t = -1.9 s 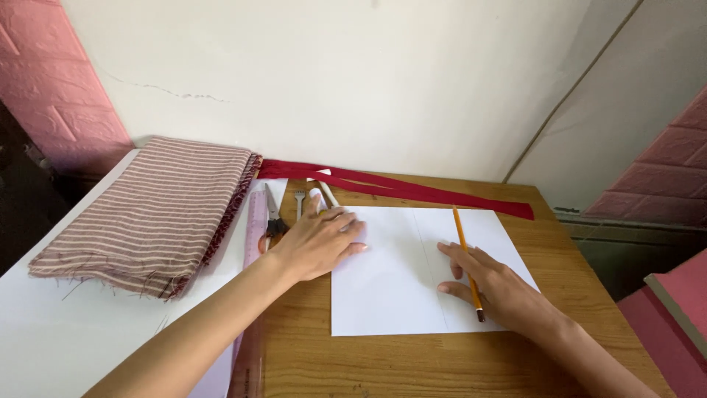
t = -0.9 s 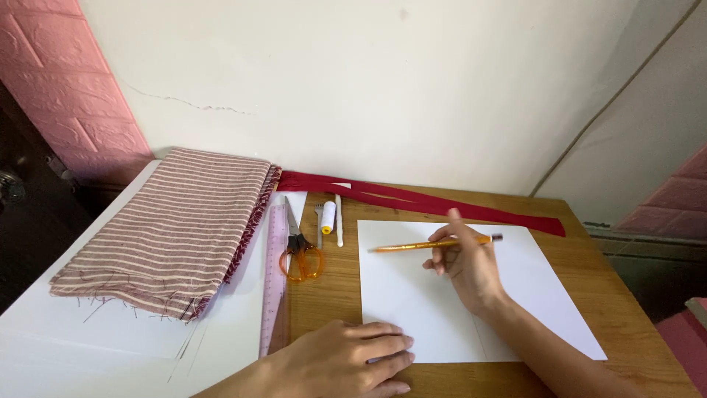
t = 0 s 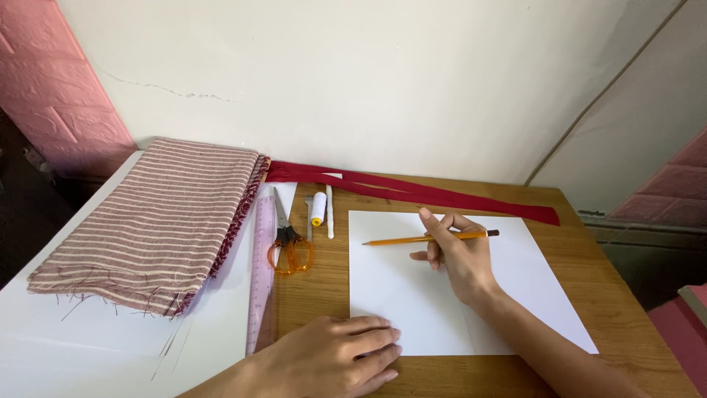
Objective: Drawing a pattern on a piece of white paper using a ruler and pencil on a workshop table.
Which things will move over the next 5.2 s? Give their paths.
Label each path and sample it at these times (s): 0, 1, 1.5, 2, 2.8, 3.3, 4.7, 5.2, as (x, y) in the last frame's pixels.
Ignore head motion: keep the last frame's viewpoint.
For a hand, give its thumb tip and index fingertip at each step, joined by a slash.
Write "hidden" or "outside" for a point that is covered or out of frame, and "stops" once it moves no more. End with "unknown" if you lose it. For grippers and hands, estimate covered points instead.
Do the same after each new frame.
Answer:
orange pencil: (431, 238) (421, 237) (416, 240) (415, 238) (415, 237) (417, 233) stops
right hand: (423, 212)/(445, 245) (415, 213)/(444, 245) (409, 217)/(436, 247) (408, 218)/(435, 244) (410, 216)/(434, 243) (412, 212)/(434, 243) stops

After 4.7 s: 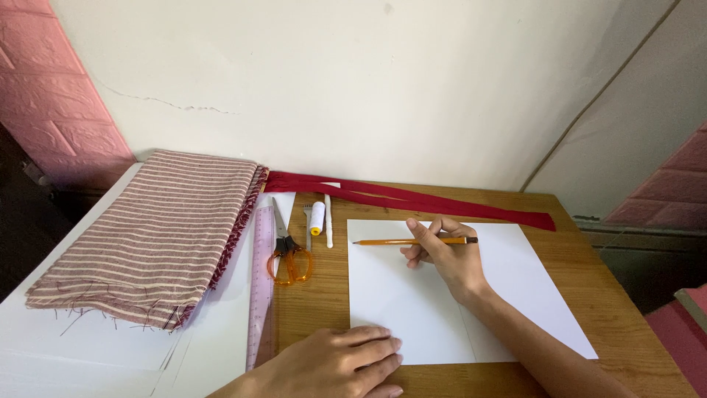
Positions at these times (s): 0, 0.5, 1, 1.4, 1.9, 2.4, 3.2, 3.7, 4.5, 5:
orange pencil: (415, 241) (418, 242) (422, 237) (429, 232) (429, 232) (435, 231) (423, 236) (429, 233) (427, 234) (437, 234)
right hand: (411, 220)/(430, 249) (413, 221)/(430, 251) (419, 216)/(434, 245) (426, 212)/(437, 240) (425, 212)/(438, 241) (429, 211)/(438, 239) (417, 216)/(435, 244) (426, 212)/(438, 241) (425, 214)/(442, 244) (431, 212)/(444, 242)

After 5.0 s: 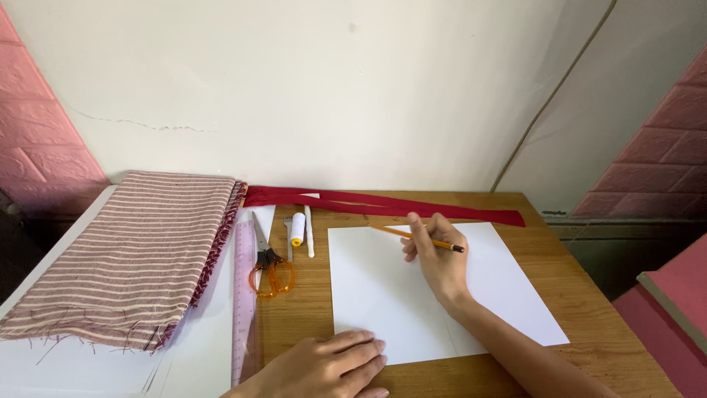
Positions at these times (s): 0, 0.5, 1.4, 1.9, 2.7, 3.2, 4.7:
orange pencil: (416, 237) (432, 236) (386, 267) (388, 268) (401, 264) (472, 221) (396, 260)
left hand: (384, 392)/(384, 357) (384, 394)/(384, 357) (370, 389)/(382, 362) (356, 379)/(382, 364) (358, 379)/(379, 363) (383, 375)/(383, 337) (364, 383)/(389, 360)
right hand: (409, 216)/(424, 244) (423, 214)/(429, 241) (382, 267)/(404, 283) (384, 269)/(408, 284) (397, 262)/(414, 281) (474, 205)/(475, 221) (389, 258)/(409, 276)

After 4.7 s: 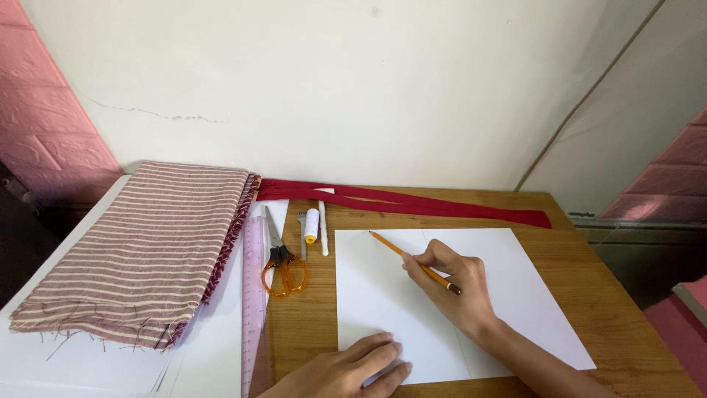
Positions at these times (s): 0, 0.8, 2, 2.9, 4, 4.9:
orange pencil: (415, 262) (444, 261) (435, 262) (448, 209) (457, 215) (477, 225)
left hand: (379, 389)/(405, 366) (398, 377)/(400, 348) (389, 378)/(405, 356) (398, 378)/(402, 349) (381, 379)/(406, 360) (381, 381)/(404, 360)
right hand: (408, 260)/(428, 280) (435, 251)/(456, 276) (428, 255)/(448, 276) (441, 183)/(451, 213) (447, 194)/(464, 220) (466, 209)/(483, 231)

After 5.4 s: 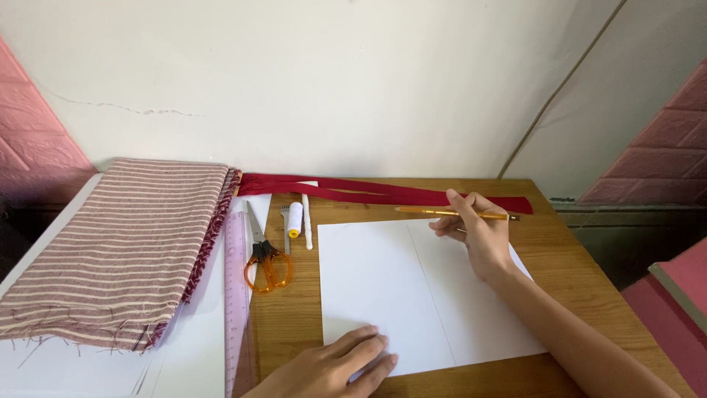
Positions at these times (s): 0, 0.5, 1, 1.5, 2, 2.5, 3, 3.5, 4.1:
orange pencil: (457, 213) (498, 280) (552, 271) (504, 239) (468, 252) (452, 329) (452, 328) (453, 326) (468, 310)
white paper sheet with a center line: (429, 291) (429, 309) (434, 311) (406, 254) (412, 290) stops
left hand: (370, 383)/(390, 360) (358, 306)/(338, 252) (361, 268)/(364, 266) (339, 309)/(332, 307) (372, 377)/(349, 281) stops
right hand: (449, 193)/(461, 220) (457, 319)/(476, 289) (504, 308)/(525, 280) (564, 218)/(511, 237) (472, 234)/(449, 253) (420, 315)/(460, 333) (423, 312)/(458, 333) (425, 307)/(458, 332) (441, 289)/(468, 319)

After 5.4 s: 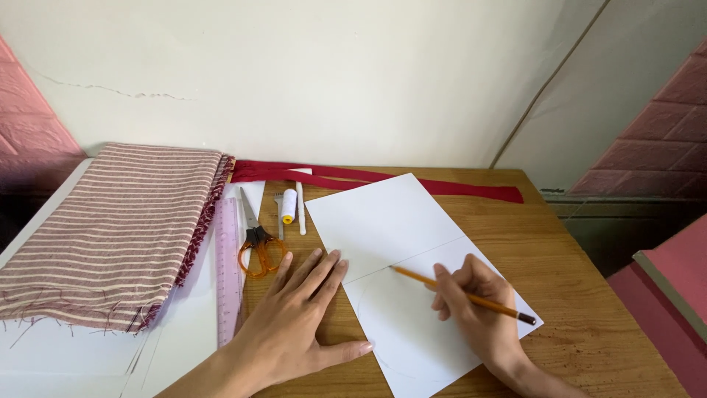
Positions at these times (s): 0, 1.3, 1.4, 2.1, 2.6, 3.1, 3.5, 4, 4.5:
orange pencil: (463, 294) (479, 319) (460, 292) (484, 297) (459, 306) (505, 207) (415, 235) (403, 245) (404, 245)
white paper sheet with a center line: (407, 269) (407, 269) (367, 302) (429, 287) (441, 293) (445, 295) stops
left hand: (368, 351)/(344, 260) (306, 249)/(295, 236) (319, 295)/(294, 291) (359, 351)/(347, 256) (341, 270)/(312, 222) (348, 361)/(327, 261) (342, 368)/(325, 244) stops
right hand: (438, 271)/(459, 300) (450, 335)/(433, 302) (436, 323)/(435, 291) (449, 315)/(452, 282) (433, 332)/(443, 316) (524, 182)/(488, 197) (396, 213)/(411, 241) (378, 228)/(400, 254) (379, 227)/(401, 254)

